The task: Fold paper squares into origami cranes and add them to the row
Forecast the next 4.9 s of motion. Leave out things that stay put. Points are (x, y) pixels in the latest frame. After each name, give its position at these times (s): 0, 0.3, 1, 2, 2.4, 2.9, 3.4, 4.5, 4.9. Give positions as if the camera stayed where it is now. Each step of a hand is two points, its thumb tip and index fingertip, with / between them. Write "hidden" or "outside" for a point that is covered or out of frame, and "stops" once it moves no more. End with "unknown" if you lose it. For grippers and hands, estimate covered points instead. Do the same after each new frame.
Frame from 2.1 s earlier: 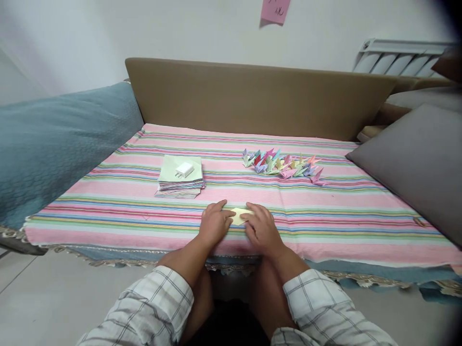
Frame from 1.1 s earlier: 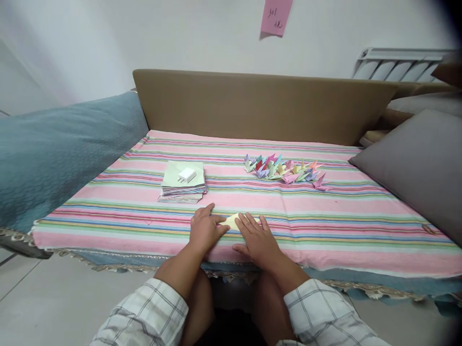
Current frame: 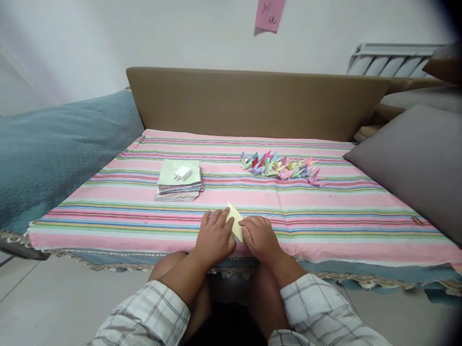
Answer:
left hand: (232, 234)/(236, 220) (236, 233)/(234, 218) (226, 224)/(234, 221) (232, 221)/(233, 219) (231, 220)/(228, 223) (230, 221)/(227, 224) (229, 220)/(233, 211) (230, 220)/(232, 214) (223, 221)/(227, 213)
right hand: (244, 227)/(238, 225) (244, 224)/(237, 223) (240, 225)/(239, 223) (239, 222)/(239, 223) (240, 219)/(241, 223) (240, 220)/(242, 223) (241, 219)/(241, 218) (233, 238)/(231, 219) (231, 240)/(230, 220)

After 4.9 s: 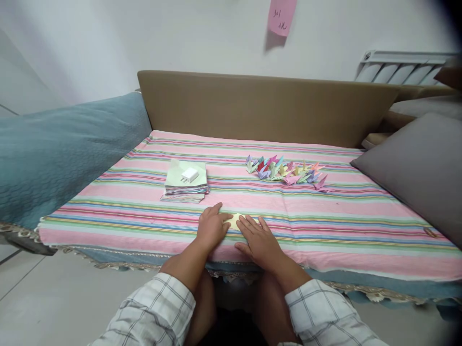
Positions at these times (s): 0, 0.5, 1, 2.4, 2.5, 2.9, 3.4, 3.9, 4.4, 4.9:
pale yellow origami paper: (235, 222) (238, 217) (243, 221) (239, 227) (240, 223) (244, 216) (247, 216) (241, 217) stops
left hand: (228, 223)/(232, 216) (239, 242)/(241, 221) (239, 243)/(241, 222) (235, 226)/(237, 227) (234, 222)/(236, 222) (236, 225)/(241, 216) (246, 239)/(247, 220) (238, 231)/(235, 218) (242, 223)/(240, 222) (243, 225)/(244, 222)
right hand: (236, 243)/(235, 223) (235, 246)/(236, 221) (245, 242)/(248, 220) (244, 231)/(240, 227) (247, 226)/(241, 221) (250, 216)/(249, 221) (259, 207)/(256, 203) (250, 223)/(247, 222) stops

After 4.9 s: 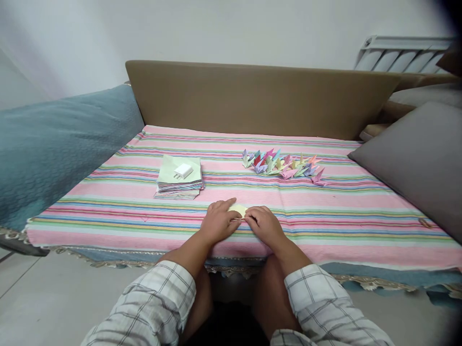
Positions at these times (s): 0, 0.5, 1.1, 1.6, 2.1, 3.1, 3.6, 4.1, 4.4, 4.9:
left hand: (239, 221)/(240, 218) (237, 215)/(232, 218) (236, 217)/(232, 219) (233, 215)/(233, 212) (234, 218)/(242, 217) (239, 234)/(246, 228) (234, 228)/(241, 217) (236, 226)/(244, 215) (242, 228)/(243, 219) (233, 222)/(239, 222)
right hand: (246, 217)/(245, 220) (247, 215)/(249, 220) (246, 215)/(249, 219) (250, 216)/(248, 215) (256, 220)/(244, 218) (255, 220)/(244, 220) (246, 224)/(245, 224) (247, 220)/(242, 222) (251, 218)/(244, 216) (247, 223)/(241, 219)

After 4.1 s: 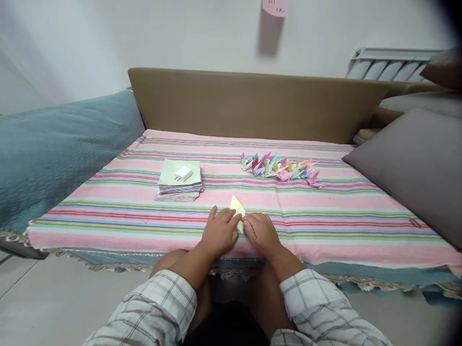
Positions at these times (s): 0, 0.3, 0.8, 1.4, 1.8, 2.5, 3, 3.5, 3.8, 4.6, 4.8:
left hand: (235, 227)/(243, 217) (240, 229)/(242, 220) (231, 223)/(238, 223) (236, 221)/(235, 223) (236, 219)/(233, 222) (234, 216)/(231, 222) (235, 217)/(231, 221) (235, 218)/(230, 221) (233, 218)/(228, 213) (234, 233)/(240, 220) (234, 233)/(240, 220)
right hand: (245, 221)/(241, 223) (249, 219)/(242, 217) (245, 224)/(240, 220) (243, 221)/(242, 223) (243, 219)/(243, 223) (245, 217)/(244, 222) (244, 217)/(244, 221) (244, 218)/(244, 219) (245, 218)/(239, 212) (249, 218)/(239, 213) (256, 218)/(246, 210)

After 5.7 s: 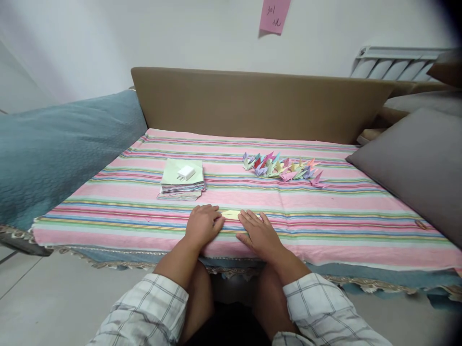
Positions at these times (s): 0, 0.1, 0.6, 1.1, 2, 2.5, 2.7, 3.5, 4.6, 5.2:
pale yellow origami paper: (233, 215) (234, 215) (239, 215) (239, 214) (240, 215) (241, 214) (241, 215) (247, 215) (248, 213) (242, 213)
left hand: (224, 219)/(224, 217) (226, 213)/(228, 211) (237, 217)/(239, 218) (237, 217)/(239, 220) (237, 217)/(239, 215) (237, 218)/(239, 218) (233, 219)/(236, 219) (237, 227)/(241, 222) (243, 215)/(241, 217) (242, 208)/(240, 212)
right hand: (237, 235)/(237, 216) (238, 231)/(237, 216) (242, 214)/(241, 216) (242, 213)/(240, 209) (243, 217)/(243, 217) (247, 219)/(242, 219) (250, 221)/(243, 220) (260, 221)/(252, 214) (264, 211)/(262, 203) (245, 210)/(248, 208)

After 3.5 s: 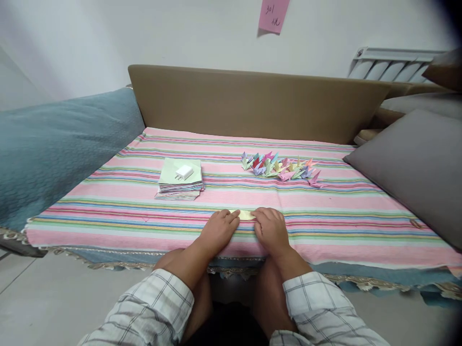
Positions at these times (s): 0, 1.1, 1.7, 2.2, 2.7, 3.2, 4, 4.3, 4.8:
pale yellow origami paper: (245, 215) (246, 213) (240, 213) (241, 214) (239, 217) (240, 216) (237, 214) (236, 214) (237, 221)
left hand: (235, 227)/(239, 222) (241, 215)/(239, 217) (240, 208)/(238, 212) (241, 210)/(239, 214) (242, 213)/(235, 214) (243, 213)/(236, 214) (242, 211)/(237, 214) (240, 211)/(237, 214) (243, 214)/(242, 216)
right hand: (258, 221)/(250, 214) (262, 211)/(260, 203) (243, 210)/(246, 208) (244, 211)/(244, 209) (243, 213)/(240, 210) (242, 214)/(243, 212) (240, 216)/(241, 208) (237, 215)/(238, 214) (243, 212)/(240, 210)

